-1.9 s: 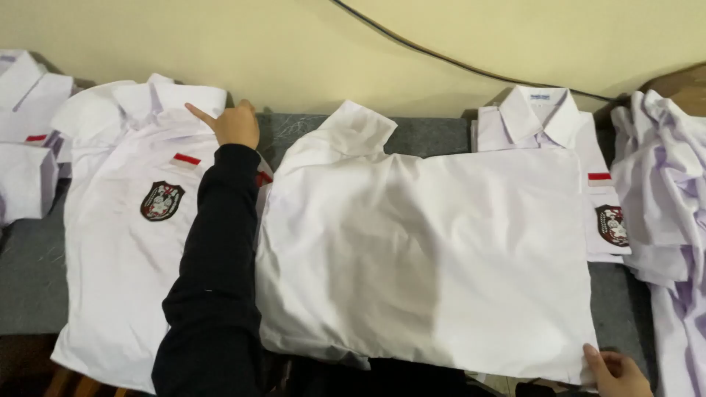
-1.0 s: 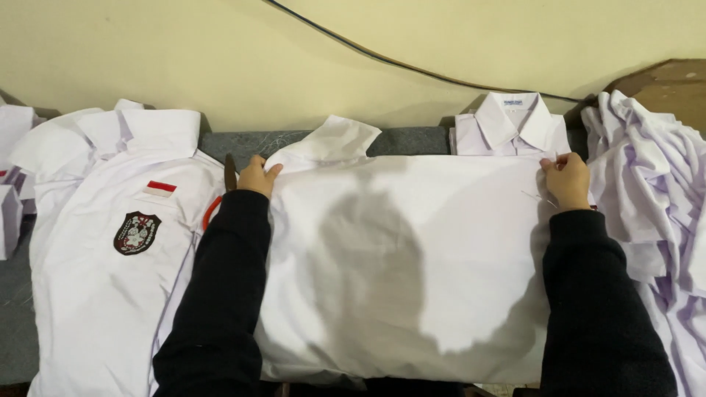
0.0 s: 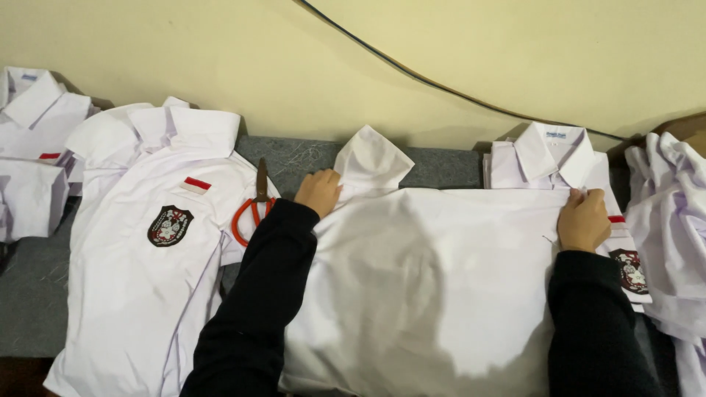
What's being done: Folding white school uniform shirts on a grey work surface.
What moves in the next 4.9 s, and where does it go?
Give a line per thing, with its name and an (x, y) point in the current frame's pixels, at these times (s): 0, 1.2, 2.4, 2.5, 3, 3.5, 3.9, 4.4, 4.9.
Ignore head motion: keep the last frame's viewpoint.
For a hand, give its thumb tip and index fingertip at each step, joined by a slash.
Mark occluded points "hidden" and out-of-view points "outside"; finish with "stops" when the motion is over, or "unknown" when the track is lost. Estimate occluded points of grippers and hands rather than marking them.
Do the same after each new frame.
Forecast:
white short-sleeved uniform shirt: (425, 287) (416, 285) (417, 284) (418, 284) (414, 285) stops
left hand: (340, 187)/(337, 181) (289, 149)/(297, 142) (295, 139)/(297, 131) (318, 145)/(329, 140) (310, 163)/(316, 174) (283, 164)/(294, 176) (281, 172)/(277, 189) (282, 150)/(275, 169) (276, 131)/(283, 168)

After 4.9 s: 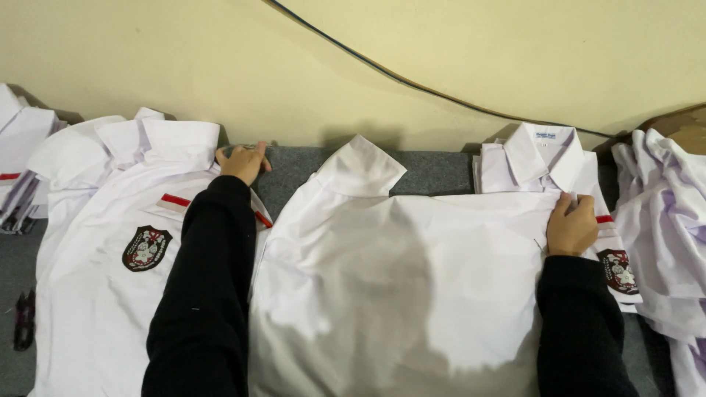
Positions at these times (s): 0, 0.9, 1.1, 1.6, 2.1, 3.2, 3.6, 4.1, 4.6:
white short-sleeved uniform shirt: (406, 291) (408, 289) (408, 287) (407, 288) (403, 292) (413, 276) stops
left hand: (260, 141)/(269, 179) (250, 127)/(255, 128) (244, 121)/(247, 125) (239, 130)/(238, 120) (247, 146)/(244, 135) (285, 155)/(280, 165) (295, 152)/(287, 159) (291, 159)/(277, 168) (378, 213)/(377, 190)
right hand: (568, 194)/(574, 202) (569, 194)/(576, 203) (571, 192)/(576, 201) (570, 192)/(576, 200) (567, 194)/(573, 201) (570, 166)/(574, 173) (556, 162)/(562, 170) (554, 161)/(561, 176) (385, 223)/(387, 193)

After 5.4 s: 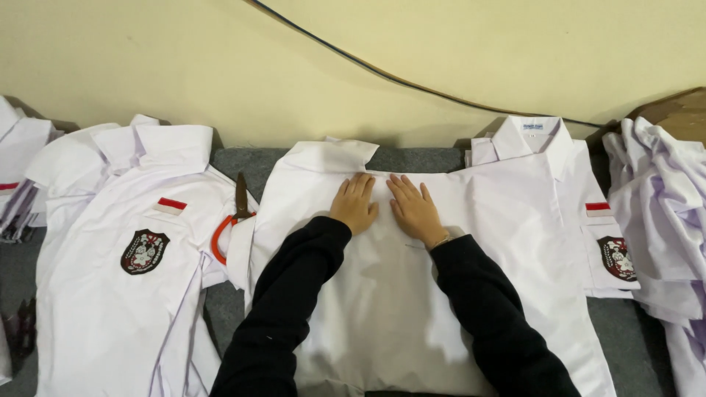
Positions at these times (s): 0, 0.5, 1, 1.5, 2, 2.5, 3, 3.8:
left hand: (376, 205)/(373, 180) (367, 202)/(369, 181) (331, 207)/(316, 180) (322, 193)/(301, 174) (230, 153)/(233, 145) (254, 216)/(258, 194) (255, 348)/(247, 362) (252, 373)/(253, 379)
right hand: (392, 200)/(387, 181) (392, 203)/(399, 181) (488, 194)/(505, 170) (492, 193)/(519, 170) (491, 193)/(517, 170) (491, 194)/(515, 170) (340, 210)/(335, 187) (278, 195)/(275, 172)

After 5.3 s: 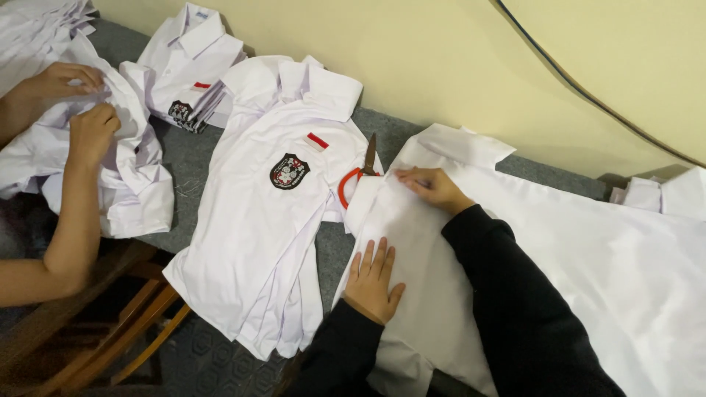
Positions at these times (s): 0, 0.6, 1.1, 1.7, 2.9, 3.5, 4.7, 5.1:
white short-sleeved uniform shirt: (496, 292) (493, 288) (495, 288) (514, 285) (509, 291) (505, 285) (509, 290) (520, 296)
left hand: (405, 283)/(393, 248) (402, 284)/(392, 247) (399, 293)/(384, 257) (407, 303)/(395, 266) (330, 298)/(316, 300) (330, 298)/(319, 311) (441, 355)/(439, 309) (430, 286)/(432, 263)
right hand: (405, 184)/(397, 180) (426, 133)/(401, 147) (426, 127)/(414, 132) (438, 322)/(455, 282) outside outside outside (649, 374)/(694, 355)

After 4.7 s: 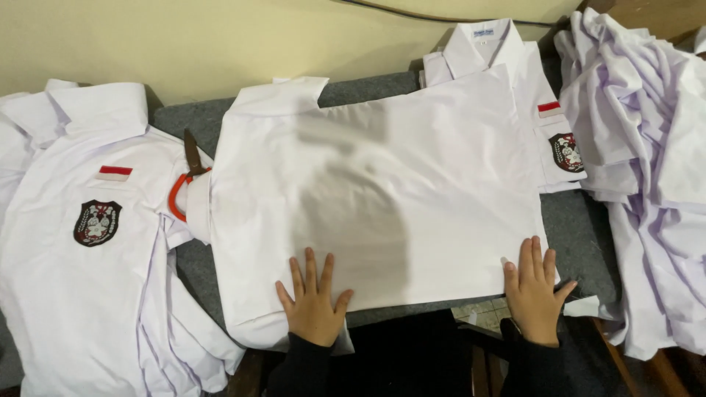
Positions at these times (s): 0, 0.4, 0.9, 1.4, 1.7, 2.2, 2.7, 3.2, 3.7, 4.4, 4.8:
left hand: (352, 290)/(330, 254) (309, 240)/(301, 220) (301, 218)/(284, 190) (258, 167)/(252, 152) (277, 164)/(258, 145) (256, 163)/(238, 142) (293, 273)/(268, 247) stops
right hand: (508, 261)/(527, 239) (485, 208)/(503, 176) (460, 175)/(477, 147) (495, 116)/(514, 88) (458, 117)/(471, 92) (466, 143)/(488, 108) (479, 264)/(493, 229) (504, 227)/(512, 205) (521, 213)/(535, 204) (527, 208)/(521, 206) (535, 204)/(536, 201)

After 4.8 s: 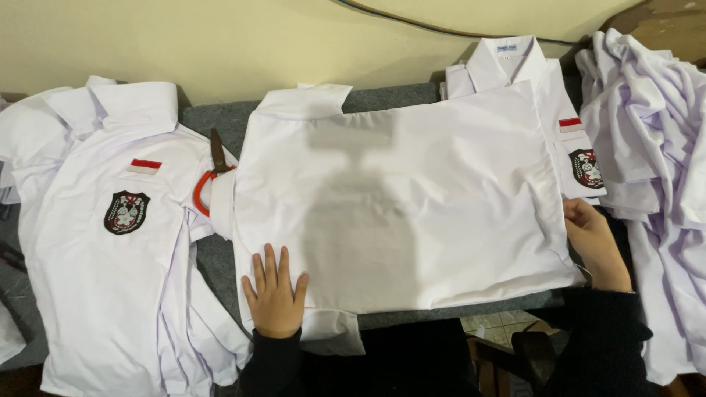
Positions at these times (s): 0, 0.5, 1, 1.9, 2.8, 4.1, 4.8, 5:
white short-sleeved uniform shirt: (393, 203) (393, 204) (391, 207) (393, 208) (395, 210) (399, 219) (397, 220) (394, 225)
left hand: (306, 275)/(283, 249) (307, 275)/(284, 249) (301, 277)/(283, 253) (300, 270)/(277, 243) (292, 270)/(275, 244) (244, 326)/(239, 326) (237, 338)/(245, 325) (224, 342)/(243, 335)
right hand: (553, 218)/(554, 215) (562, 196)/(549, 205) (581, 200)/(612, 184) (514, 233)/(550, 200) (518, 270)/(541, 246) (602, 304)/(606, 301) (603, 315)/(578, 295) (614, 314)/(585, 303)

